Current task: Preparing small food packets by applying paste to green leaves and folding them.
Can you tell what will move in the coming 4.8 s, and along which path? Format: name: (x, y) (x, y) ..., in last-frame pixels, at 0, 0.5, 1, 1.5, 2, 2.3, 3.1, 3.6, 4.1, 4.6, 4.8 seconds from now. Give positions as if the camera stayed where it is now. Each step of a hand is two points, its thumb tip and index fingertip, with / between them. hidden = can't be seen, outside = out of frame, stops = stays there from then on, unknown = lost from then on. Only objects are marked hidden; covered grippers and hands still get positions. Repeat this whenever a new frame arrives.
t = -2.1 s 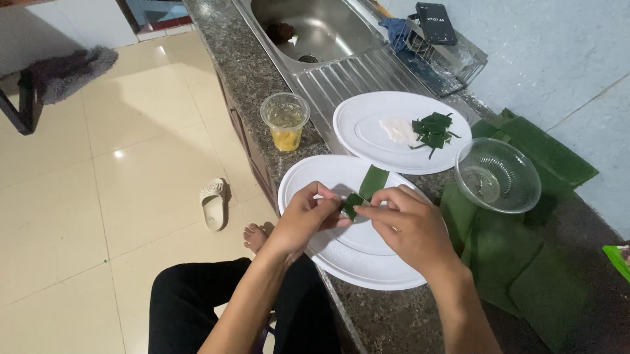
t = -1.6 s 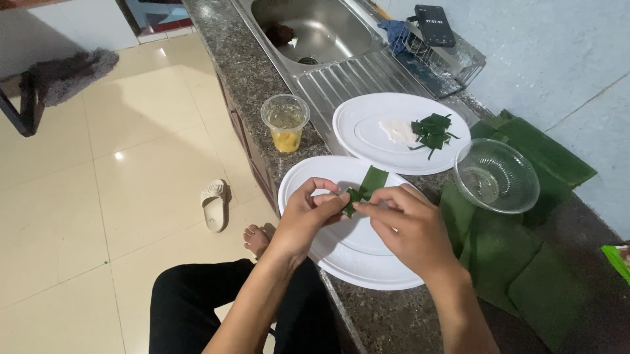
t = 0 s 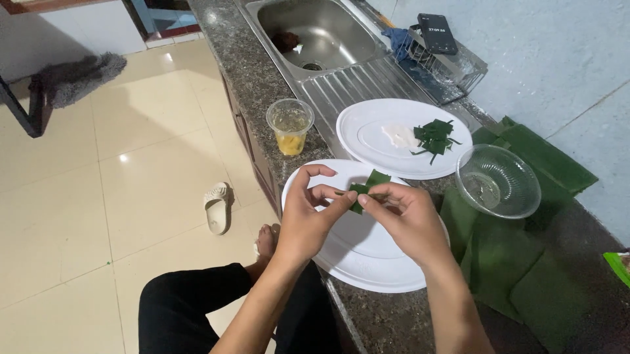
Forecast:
folded green leaf packet: (358, 198) (358, 198) (356, 198) (358, 198) (359, 198) (357, 199) (358, 200) (360, 198) (363, 199) (360, 196) (375, 191)
right hand: (363, 203)/(362, 205) (363, 202)/(359, 205) (363, 202)/(360, 205) (361, 203)/(359, 207) (368, 203)/(361, 207) (368, 206)/(362, 206) (369, 205)/(366, 206) (367, 205)/(365, 205) (370, 203)/(368, 207) (365, 202)/(363, 201) (379, 190)/(379, 188)

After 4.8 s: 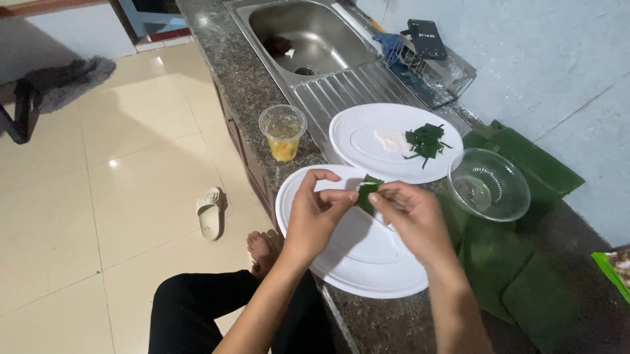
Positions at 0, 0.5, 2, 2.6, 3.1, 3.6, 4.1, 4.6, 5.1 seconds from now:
folded green leaf packet: (367, 198) (431, 128) hidden hidden hidden hidden hidden hidden hidden
small flat banana leaf piece: (372, 181) (372, 181) (372, 181) (354, 179) (357, 218) (357, 221) (346, 225) (350, 229) (347, 230)
white plastic spoon: (385, 225) (385, 225) (385, 225) (415, 217) (492, 178) (452, 187) (381, 219) (378, 224) (378, 227)
left hand: (356, 197)/(338, 181) (349, 221)/(347, 194) (351, 204)/(347, 184) (352, 188)/(349, 186) (342, 218)/(339, 205) (345, 224)/(342, 214) (348, 244)/(335, 221) (349, 248)/(336, 225) (348, 249)/(335, 226)
right hand: (371, 197)/(370, 194) (442, 125)/(440, 123) (426, 202)/(425, 198) (414, 223)/(410, 214) (492, 178)/(488, 181) (460, 192)/(456, 189) (383, 223)/(379, 220) (378, 229)/(376, 228) (379, 233)/(376, 232)

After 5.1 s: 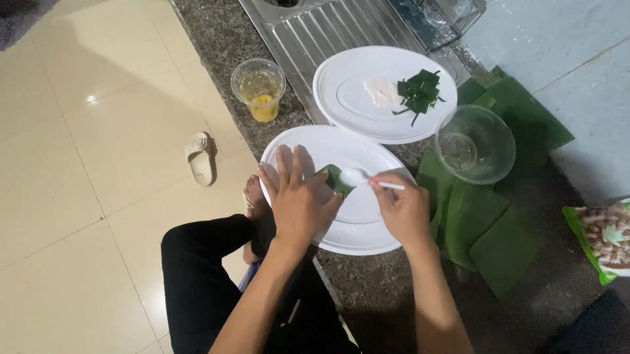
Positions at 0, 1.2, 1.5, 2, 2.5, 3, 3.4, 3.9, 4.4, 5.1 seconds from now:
white plastic spoon: (368, 181) (364, 176) (359, 180) (360, 185) (357, 185) (375, 174) (434, 136) (386, 54) (378, 55) (376, 61)
left hand: (338, 200)/(325, 177) (337, 201)/(325, 176) (337, 200)/(325, 177) (338, 201)/(325, 176) (337, 201)/(325, 176) (336, 198)/(325, 172) (327, 161)/(319, 140) (350, 88)/(352, 76) (355, 89)/(356, 80) (356, 87)/(356, 81)
right hand: (370, 185)/(367, 183) (366, 181)/(364, 180) (364, 184)/(363, 180) (366, 190)/(364, 185) (369, 187)/(364, 182) (379, 180)/(376, 176) (441, 139)/(433, 134) (383, 56)/(386, 60) (376, 57)/(377, 62) (376, 63)/(377, 72)

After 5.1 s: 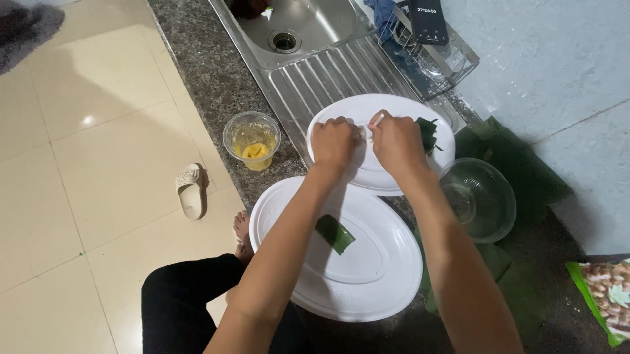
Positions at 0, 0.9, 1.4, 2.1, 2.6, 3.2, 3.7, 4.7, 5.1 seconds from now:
white plastic spoon: (375, 123) (418, 139) (397, 170) (404, 165) stops
small piece of white dough: hidden hidden (339, 174) (342, 218) (344, 257) (349, 255) (350, 244) (352, 223) (355, 234)
left hand: (354, 142)/(354, 136) (356, 138)/(357, 128) (332, 175)/(340, 167) (340, 249)/(331, 206) (351, 257)/(338, 201) (355, 252)/(347, 200) (355, 242)/(347, 200) (353, 233)/(352, 217) (363, 244)/(350, 205)
right hand: (375, 125)/(376, 132) (415, 141)/(413, 140) (386, 175)/(391, 168) (337, 246)/(332, 241) (340, 240)/(335, 239) (350, 237)/(343, 233) (353, 237)/(348, 228) (360, 234)/(356, 218) (358, 236)/(355, 232)

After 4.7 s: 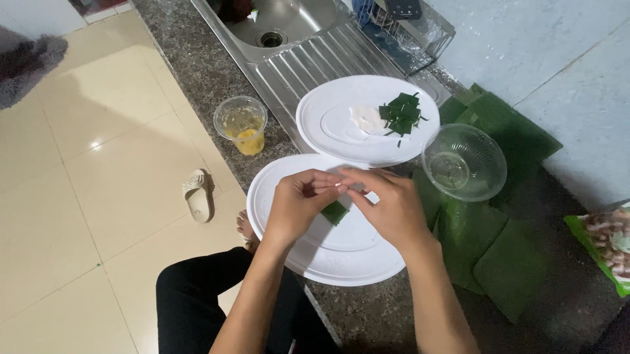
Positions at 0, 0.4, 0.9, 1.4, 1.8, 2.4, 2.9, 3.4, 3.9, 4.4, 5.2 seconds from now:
small piece of white dough: (339, 184) (342, 193) (348, 195) (353, 197) (358, 199) (354, 193) (348, 187) (357, 193) (365, 198) (361, 194) (356, 187)
left hand: (341, 194)/(340, 180) (350, 200)/(337, 169) (356, 206)/(343, 170) (363, 206)/(353, 170) (364, 205)/(358, 172) (346, 198)/(346, 189) (344, 196)/(345, 186) (352, 191)/(348, 175) (361, 202)/(351, 170) (362, 208)/(356, 172) (347, 196)/(349, 188)
right hand: (347, 192)/(340, 175) (346, 195)/(341, 189) (350, 201)/(347, 197) (356, 201)/(354, 200) (354, 200)/(354, 192) (362, 197)/(361, 187) (361, 190)/(356, 185) (355, 195)/(350, 178) (355, 199)/(351, 192) (354, 199)/(351, 194) (368, 189)/(359, 185)

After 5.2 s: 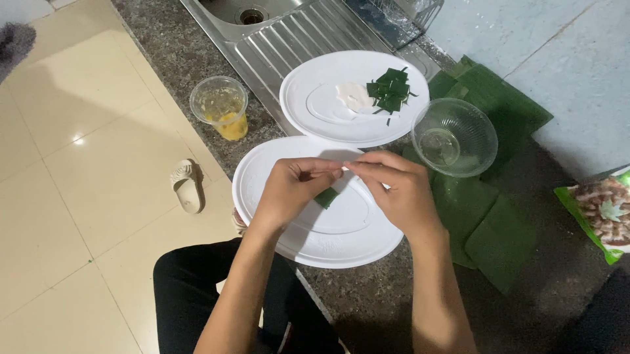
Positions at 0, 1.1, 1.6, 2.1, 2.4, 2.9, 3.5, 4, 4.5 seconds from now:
small piece of white dough: (345, 168) hidden hidden (352, 176) (351, 178) (350, 177) (349, 176) (352, 178) (356, 180)
left hand: (336, 178)/(338, 169) (354, 186)/(343, 147) (356, 189)/(348, 148) (349, 183)/(344, 151) (343, 180)/(342, 169) (345, 179)/(347, 165) (356, 185)/(343, 147) (358, 188)/(349, 148) (348, 183)/(341, 148)
right hand: (357, 170)/(347, 166) (346, 180)/(342, 173) (349, 179)/(341, 172) (353, 179)/(347, 168) (356, 177)/(352, 168) (356, 172)/(347, 160) (352, 178)/(348, 171) (351, 180)/(345, 175) (356, 179)/(350, 170)

